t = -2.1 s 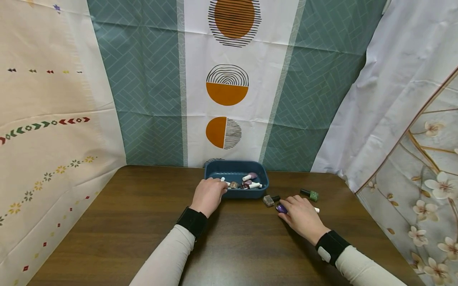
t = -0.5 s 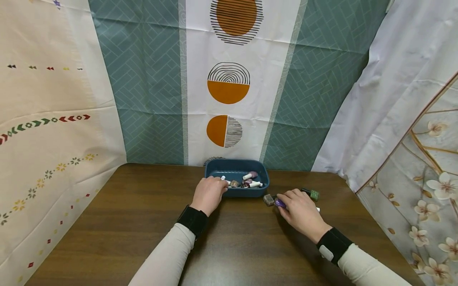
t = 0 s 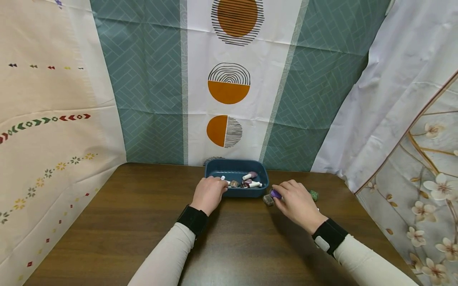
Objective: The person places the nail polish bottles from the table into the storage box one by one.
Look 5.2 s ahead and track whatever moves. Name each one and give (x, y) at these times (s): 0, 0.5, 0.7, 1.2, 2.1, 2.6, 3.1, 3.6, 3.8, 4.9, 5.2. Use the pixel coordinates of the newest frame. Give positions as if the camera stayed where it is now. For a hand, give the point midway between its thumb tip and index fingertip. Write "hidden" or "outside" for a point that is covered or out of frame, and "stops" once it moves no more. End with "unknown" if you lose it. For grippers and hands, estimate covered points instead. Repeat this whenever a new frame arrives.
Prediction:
purple nail polish bottle: (276, 195) (268, 184) (264, 182) (257, 178) (250, 176) (250, 176) (249, 177) (249, 178) stops
right hand: (272, 194) (263, 185) (260, 182) (254, 179) (248, 177) (248, 178) (250, 180) (248, 181) (248, 181) (254, 180) (257, 182)

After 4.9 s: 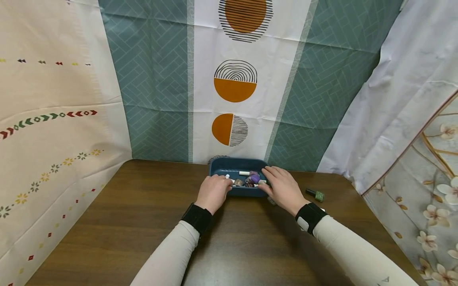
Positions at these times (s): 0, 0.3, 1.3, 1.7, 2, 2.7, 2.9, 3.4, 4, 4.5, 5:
blue nail polish bottle: hidden hidden (299, 213) (299, 213) (300, 212) (302, 211) (301, 211) (301, 210) (297, 208) (293, 204) (288, 197)
right hand: (259, 179) (263, 182) (287, 190) (292, 195) (291, 202) (294, 209) (295, 211) (295, 212) (291, 210) (287, 206) (283, 198)

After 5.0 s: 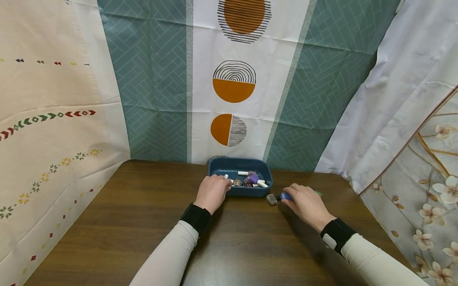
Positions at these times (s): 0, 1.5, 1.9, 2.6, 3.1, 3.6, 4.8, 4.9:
blue nail polish bottle: (286, 197) (266, 186) (262, 184) (253, 178) (244, 176) (242, 178) stops
right hand: (282, 198) (261, 187) (257, 186) (247, 180) (240, 179) (237, 182) stops

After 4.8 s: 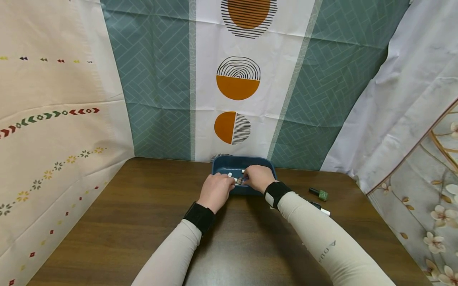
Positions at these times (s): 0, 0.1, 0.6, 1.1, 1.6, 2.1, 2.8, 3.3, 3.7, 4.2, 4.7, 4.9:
right hand: (241, 183) (241, 182) (240, 179) (241, 176) (247, 175) (255, 178) (267, 185) (275, 191) (277, 195) (278, 198) stops

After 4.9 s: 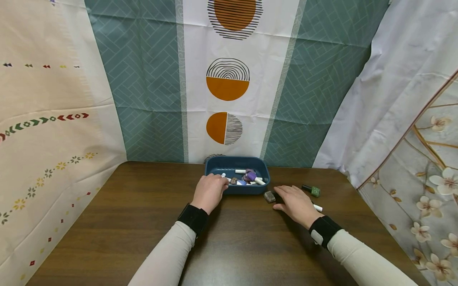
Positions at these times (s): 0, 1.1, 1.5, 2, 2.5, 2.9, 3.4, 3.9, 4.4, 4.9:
square gray nail polish bottle with black cap: (270, 196) (270, 196) (270, 196) (270, 197) (271, 198) (274, 201) (275, 200) (274, 197) (271, 189) (262, 181)
right hand: (272, 199) (274, 200) (274, 201) (272, 202) (274, 203) (277, 205) (278, 204) (277, 201) (274, 194) (265, 185)

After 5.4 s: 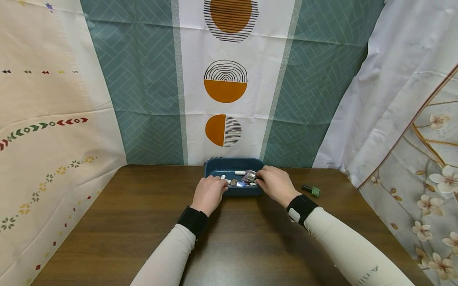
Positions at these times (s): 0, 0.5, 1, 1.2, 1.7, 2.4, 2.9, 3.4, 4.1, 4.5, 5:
square gray nail polish bottle with black cap: (251, 176) (245, 173) (243, 174) (242, 174) stops
right hand: (255, 180) (248, 177) (245, 179) (245, 180) (245, 181) (244, 181) (245, 182) (244, 179) (248, 175) (253, 177) (262, 182)

